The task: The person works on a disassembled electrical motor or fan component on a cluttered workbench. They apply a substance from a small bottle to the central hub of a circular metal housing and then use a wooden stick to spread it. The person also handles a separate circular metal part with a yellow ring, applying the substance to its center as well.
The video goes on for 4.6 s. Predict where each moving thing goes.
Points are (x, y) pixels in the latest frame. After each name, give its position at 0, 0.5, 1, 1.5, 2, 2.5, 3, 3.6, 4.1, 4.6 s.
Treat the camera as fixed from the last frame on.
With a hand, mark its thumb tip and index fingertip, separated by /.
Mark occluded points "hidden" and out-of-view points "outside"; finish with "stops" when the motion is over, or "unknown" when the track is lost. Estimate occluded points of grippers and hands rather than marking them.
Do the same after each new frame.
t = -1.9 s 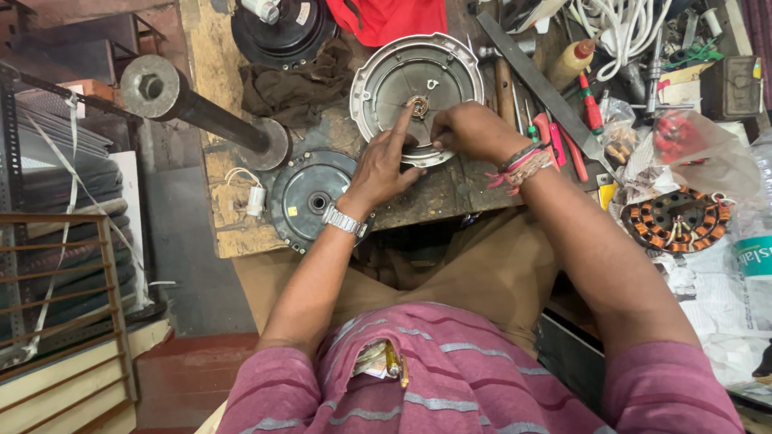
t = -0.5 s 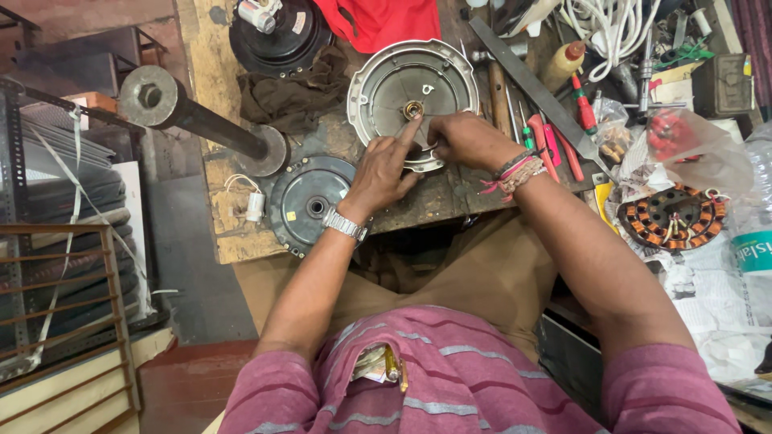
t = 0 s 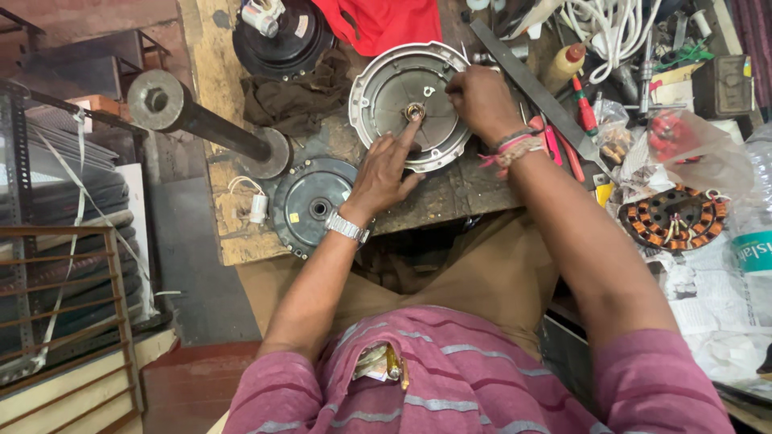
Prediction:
left hand: (422, 176)/(416, 116) (421, 178)/(414, 117) (423, 178)/(414, 116) (423, 179)/(416, 115) (424, 180)/(416, 115) (424, 179)/(418, 116) (421, 181)/(410, 118) (310, 107)/(301, 105) stops
right hand: (453, 99)/(450, 91) (430, 96)/(432, 95) (458, 61)/(464, 59) (447, 72)/(451, 68) (450, 71)/(449, 66) (453, 73)/(451, 64) (466, 108)/(471, 91) (436, 207)/(437, 195) stops

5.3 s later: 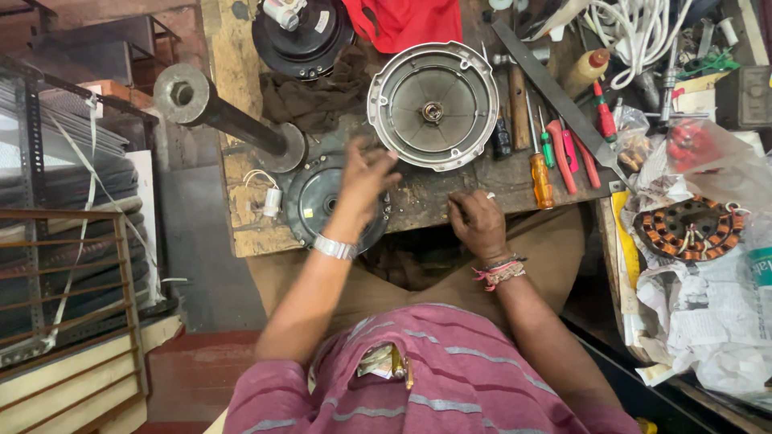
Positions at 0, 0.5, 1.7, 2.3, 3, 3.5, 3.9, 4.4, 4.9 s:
silver metal motor housing: (433, 106) (433, 102) (434, 52) stops
grey motor cover with yellow ring: (335, 204) (335, 204) (336, 200) (441, 158) (449, 156) stops
left hand: (391, 153)/(367, 135) (405, 150)/(404, 140) (354, 220)/(318, 167) (452, 171)/(420, 121) (394, 156)/(393, 145) (394, 159)/(393, 142) (394, 160)/(393, 143) (395, 161)/(394, 144) (409, 183)/(398, 159)
right hand: (452, 202)/(452, 196) (453, 200)/(451, 192) (450, 201)/(449, 195) (469, 192)/(487, 167) (503, 168)/(504, 159) (505, 167)/(505, 155) (509, 157)/(504, 155) (498, 155)/(502, 156) (361, 177)/(359, 170)

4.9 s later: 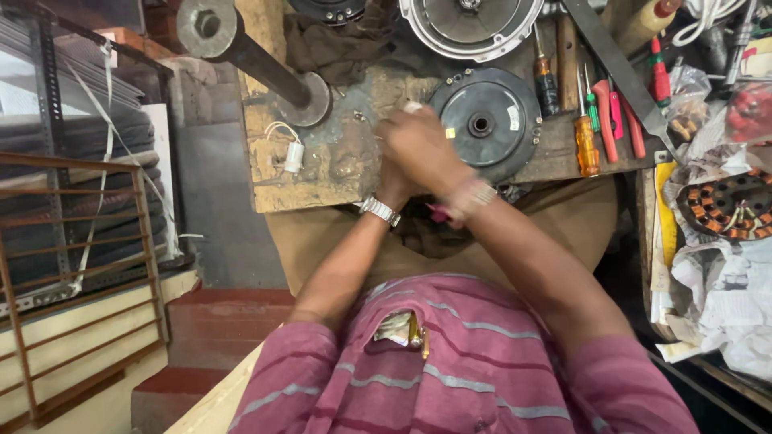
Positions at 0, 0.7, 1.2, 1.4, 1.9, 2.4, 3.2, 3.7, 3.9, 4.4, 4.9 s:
grey motor cover with yellow ring: (482, 124) (484, 125) (502, 121) (482, 149) (479, 138) (482, 134) (480, 136) (481, 136) (483, 131) stops
small oil bottle with red cap: (648, 24) (648, 24) (648, 24) (648, 24) (648, 24) (648, 24) (648, 24) (648, 24) (648, 24) (640, 23) (673, 31)
left hand: (436, 154)/(427, 128) (427, 127)/(423, 104) (436, 115)/(425, 96) (406, 109)/(422, 100) (449, 132)/(449, 103) (485, 176)/(473, 135) (486, 178)/(470, 143) (489, 187)/(473, 141) (487, 180)/(473, 134) (485, 180)/(471, 133) (487, 182)/(475, 129)
right hand: (387, 146)/(385, 138) (542, 154)/(553, 139) (542, 165)/(565, 144) (542, 186)/(543, 177) (535, 182)/(530, 167) (514, 175)/(522, 153) (511, 177)/(521, 155) (515, 176)/(529, 153) (609, 108)/(636, 94) (625, 48)/(679, 25) (656, 26)/(695, 4)

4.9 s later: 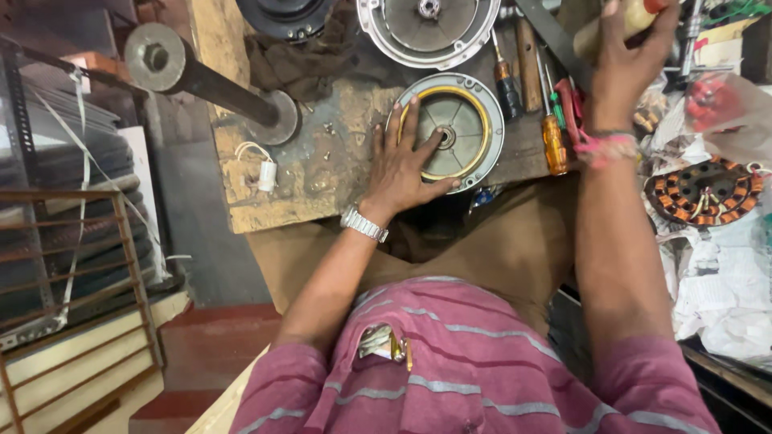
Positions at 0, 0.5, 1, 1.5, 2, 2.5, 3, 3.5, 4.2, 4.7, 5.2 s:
small oil bottle with red cap: (618, 24) (508, 135) (489, 136) stops
right hand: (602, 20)/outside (494, 152)/(525, 115) (479, 151)/(499, 108) stops

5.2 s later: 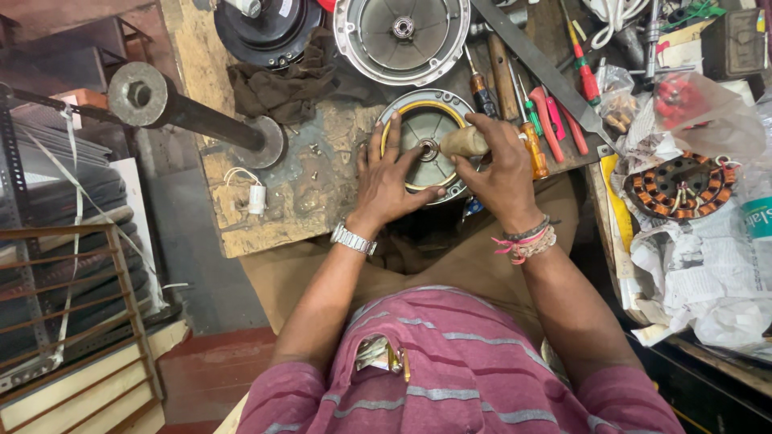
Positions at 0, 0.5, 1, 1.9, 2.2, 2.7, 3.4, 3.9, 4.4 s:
right hand: (456, 158)/(469, 115) (455, 159)/(468, 116) (464, 156)/(488, 114) (463, 157)/(491, 118) (461, 158)/(483, 120) (460, 158)/(481, 119) (457, 157)/(475, 119) stops

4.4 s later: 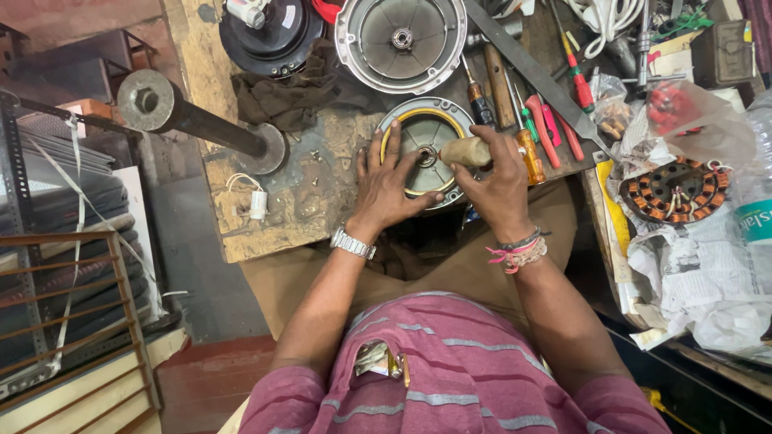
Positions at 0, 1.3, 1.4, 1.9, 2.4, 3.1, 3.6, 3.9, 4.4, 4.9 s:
small oil bottle with red cap: (466, 152) (465, 150) (466, 151) (464, 151) (476, 148) (584, 71) (562, 35) stops
right hand: (456, 165)/(473, 128) (456, 163)/(473, 126) (455, 164)/(472, 127) (454, 163)/(473, 126) (465, 161)/(492, 123) (569, 93)/(610, 79) (550, 69)/(601, 20) (463, 157)/(484, 127) (459, 161)/(483, 121) (462, 161)/(478, 124)

